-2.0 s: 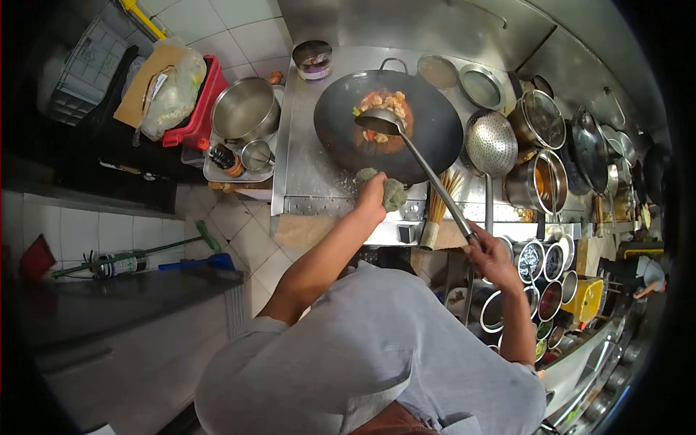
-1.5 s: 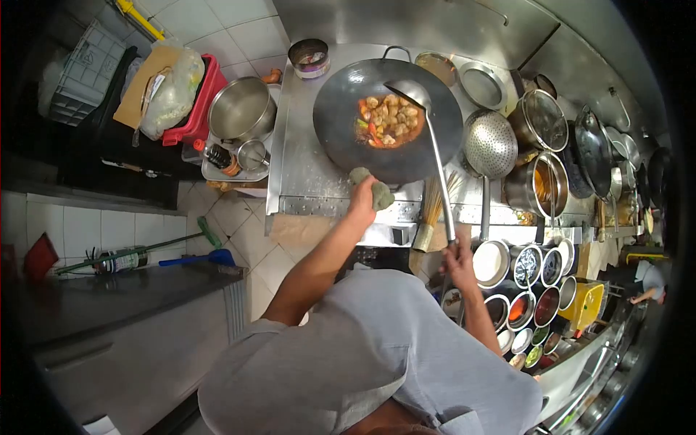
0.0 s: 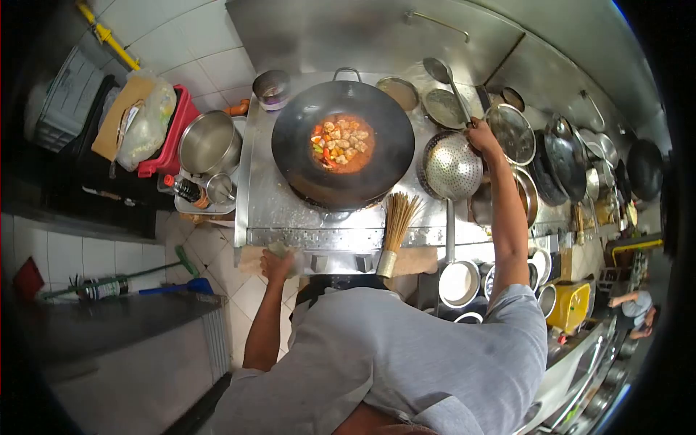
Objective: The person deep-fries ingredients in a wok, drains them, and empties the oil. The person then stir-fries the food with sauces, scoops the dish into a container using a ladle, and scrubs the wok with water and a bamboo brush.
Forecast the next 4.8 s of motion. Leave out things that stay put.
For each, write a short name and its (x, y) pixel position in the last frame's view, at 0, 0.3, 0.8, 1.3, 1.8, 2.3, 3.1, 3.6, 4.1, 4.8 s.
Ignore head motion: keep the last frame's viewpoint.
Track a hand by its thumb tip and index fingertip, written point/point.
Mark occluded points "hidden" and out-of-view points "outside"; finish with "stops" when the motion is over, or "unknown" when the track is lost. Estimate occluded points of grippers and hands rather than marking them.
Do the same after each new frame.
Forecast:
long steel ladle: (459, 100) (470, 166) (444, 329) (449, 337) (447, 340) (445, 339) (445, 341) (446, 342) (447, 345) (454, 346)
green cloth: (280, 252) (283, 257) (289, 265) stops
left hand: (291, 253)/(265, 250) (302, 250)/(285, 234) (416, 294)/(413, 293) (439, 287)/(441, 286) (439, 286)/(440, 287) (437, 285)/(439, 284) (435, 286)/(436, 286) (438, 286)/(436, 286) (439, 285)/(437, 285) (436, 289)/(434, 290)
right hand: (468, 127)/(467, 130) (450, 225)/(461, 212) (391, 372)/(419, 361) (402, 381)/(432, 368) (403, 387)/(431, 370) (403, 385)/(430, 369) (400, 384)/(427, 368) (404, 385)/(430, 369) stops

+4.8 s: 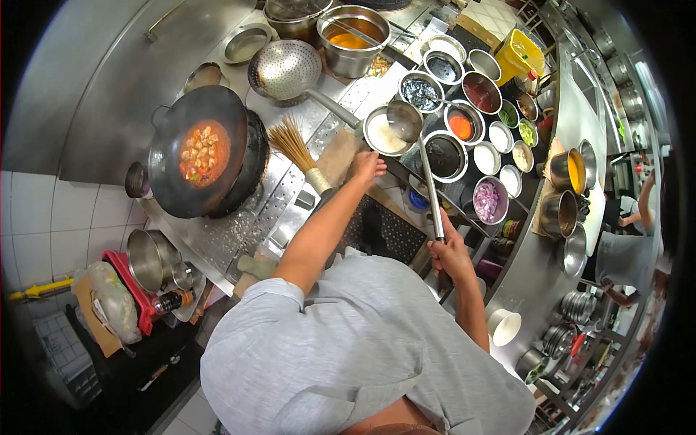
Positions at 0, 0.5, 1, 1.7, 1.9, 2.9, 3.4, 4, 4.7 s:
long steel ladle: (428, 174) (422, 178) (395, 170) (215, 143) (218, 150) (227, 173) (217, 144) (222, 157) (220, 161)
green cloth: (257, 265) (257, 265) (257, 264) (234, 226) (235, 192) (237, 208) (238, 206) (233, 200) (232, 205)
left hand: (376, 154)/(377, 156) (280, 230)/(264, 219) (265, 258)/(243, 269) (212, 226)/(225, 216) (215, 191)/(226, 184) (222, 200)/(228, 197) (226, 200)/(233, 197) (221, 193)/(227, 191) (221, 198)/(227, 198)
right hand: (433, 247)/(442, 210) (428, 243)/(436, 209) (422, 259)/(424, 217) (261, 163)/(243, 140) (266, 162)/(246, 143) (301, 163)/(262, 150) (288, 151)/(251, 131) (299, 158)/(260, 143) (303, 155)/(262, 140)

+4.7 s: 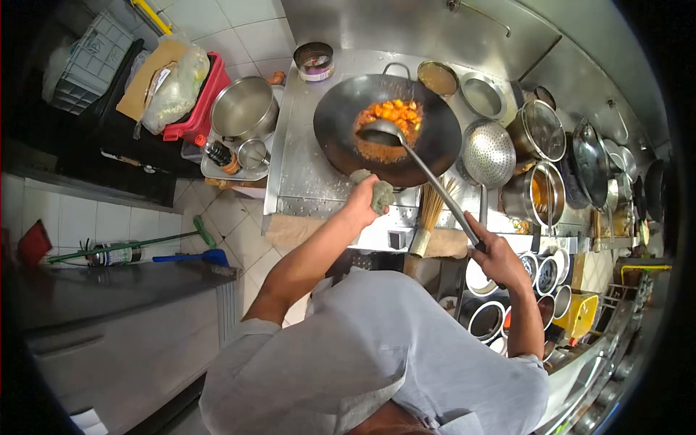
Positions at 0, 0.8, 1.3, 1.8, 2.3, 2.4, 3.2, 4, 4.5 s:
long steel ladle: (431, 176) (438, 147) (423, 180) (427, 185) (439, 169) (437, 164) (426, 161) (434, 163) (432, 157)
green cloth: (378, 192) (375, 180) (383, 190) (381, 196) (377, 198) (376, 182) (378, 206) (378, 234) (381, 225)
left hand: (377, 177)/(381, 183) (376, 167)/(378, 171) (379, 175)/(383, 179) (380, 181)/(383, 186) (377, 187)/(380, 190) (375, 169)/(379, 174) (378, 196)/(382, 199) (385, 221)/(385, 223) (381, 205)/(386, 209)
right hand: (475, 255)/(470, 212) (455, 220)/(459, 181) (471, 252)/(464, 213) (470, 256)/(465, 216) (470, 243)/(470, 202) (468, 244)/(468, 205) (465, 235)/(460, 196) (470, 237)/(467, 197) (468, 231)/(463, 191)

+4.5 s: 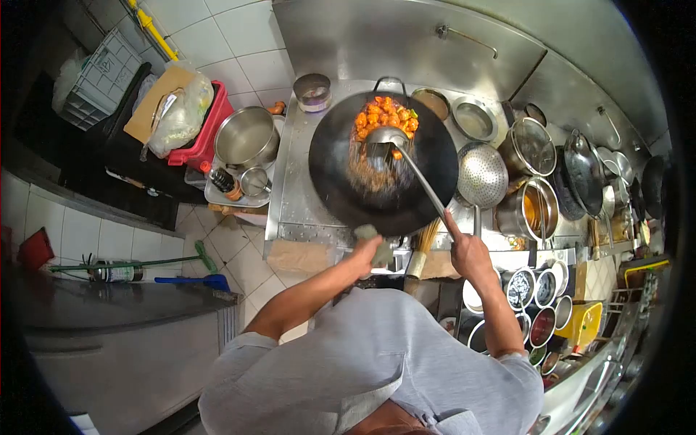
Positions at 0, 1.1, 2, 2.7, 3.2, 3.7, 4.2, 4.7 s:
black wok: (383, 163) (383, 163) (361, 176) (390, 331) (377, 434) outside (350, 429) (349, 425)
long steel ladle: (422, 181) (425, 211) (430, 238) (359, 382) outside outside outside outside
green cloth: (377, 248) (375, 218) (317, 257) (312, 342) (314, 411) (298, 413) (291, 402) (293, 396)
left hand: (377, 229)/(381, 233) (373, 201)/(378, 208) (322, 249)/(327, 241) (320, 338)/(322, 343) (323, 412)/(322, 413) (307, 416)/(308, 415) (300, 405)/(300, 404) (302, 399)/(302, 399)
right hand: (459, 249)/(452, 211) (474, 268)/(462, 230) (395, 303)/(428, 273) (329, 419)/(349, 400) outside outside outside outside

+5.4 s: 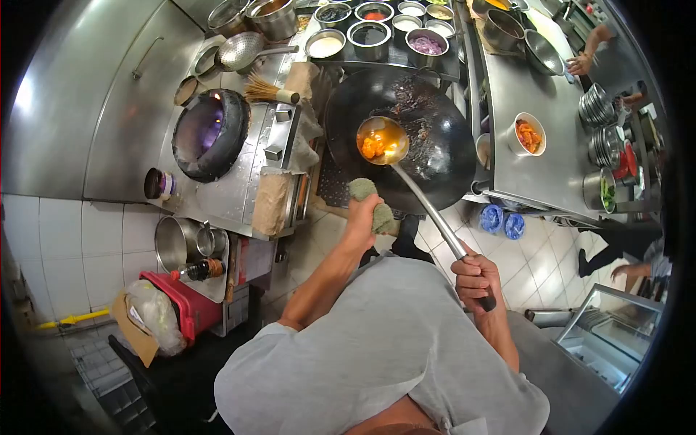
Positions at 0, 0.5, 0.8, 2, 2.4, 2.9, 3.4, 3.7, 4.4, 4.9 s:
black wok: (400, 139) (390, 141) (383, 140) (314, 90) (235, 104) (181, 112) (175, 110) (174, 103) (183, 98) (185, 101)
long steel ladle: (424, 201) (414, 190) (403, 193) (554, 182) (529, 149) (260, 10) (184, 66) (180, 67) (189, 45) (208, 41)
green cloth: (376, 209) (372, 206) (364, 207) (306, 155) (239, 147) (211, 132) (212, 125) (209, 124) (215, 118) (214, 117)
left hand: (380, 197)/(377, 194) (375, 196)/(372, 195) (366, 196)/(366, 198) (279, 142)/(299, 145) (224, 145)/(241, 144) (208, 137)/(213, 136) (213, 130)/(216, 130) (210, 127)/(215, 128) stops
right hand: (472, 258)/(454, 233) (449, 251)/(440, 219) (456, 249)/(436, 223) (527, 253)/(547, 230) (518, 234)/(514, 212) (300, 46)/(298, 41) (208, 59)/(201, 60) (200, 58)/(198, 60) (203, 41)/(201, 44) (214, 34)/(216, 30)

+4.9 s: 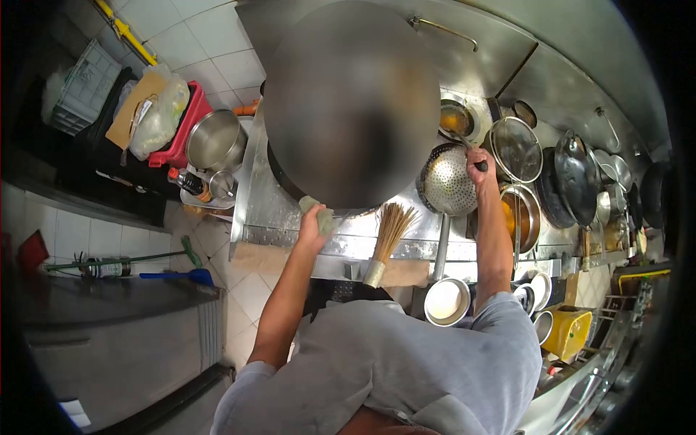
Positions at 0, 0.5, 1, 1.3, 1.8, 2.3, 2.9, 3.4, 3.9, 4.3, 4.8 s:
black wok: (337, 169) (336, 170) (333, 147) (335, 149) (339, 149) (341, 150) (338, 150) stops
long steel ladle: (464, 140) (420, 185) (383, 202) (428, 179) (482, 106) (471, 135) (462, 139) (399, 172) (319, 201) (310, 197) (299, 195)
green cloth: (321, 216) (322, 217) (324, 217) (324, 218) (324, 217) (324, 217) (323, 217) (278, 236) (267, 257) stops
bamboo brush: (387, 241) (387, 241) (387, 241) (387, 241) (387, 241) (387, 241) (387, 241) (387, 241) (387, 241) (387, 241) (408, 232)
left hand: (322, 204)/(323, 207) (325, 205)/(327, 208) (324, 204)/(327, 208) (325, 205)/(328, 209) (324, 205)/(327, 208) (326, 206)/(328, 209) (324, 204)/(328, 207) (289, 238)/(275, 232) (304, 230)/(325, 235) (298, 222)/(306, 224) (291, 222)/(297, 223)
right hand: (476, 148)/(482, 152) (461, 232)/(436, 216) (380, 293)/(394, 265) (413, 243)/(429, 219) (473, 162)/(482, 139) (469, 153)/(467, 153) (479, 154)/(475, 151) (439, 218)/(410, 199) (349, 239)/(353, 227) (380, 268)/(404, 251) (381, 267)/(403, 249)

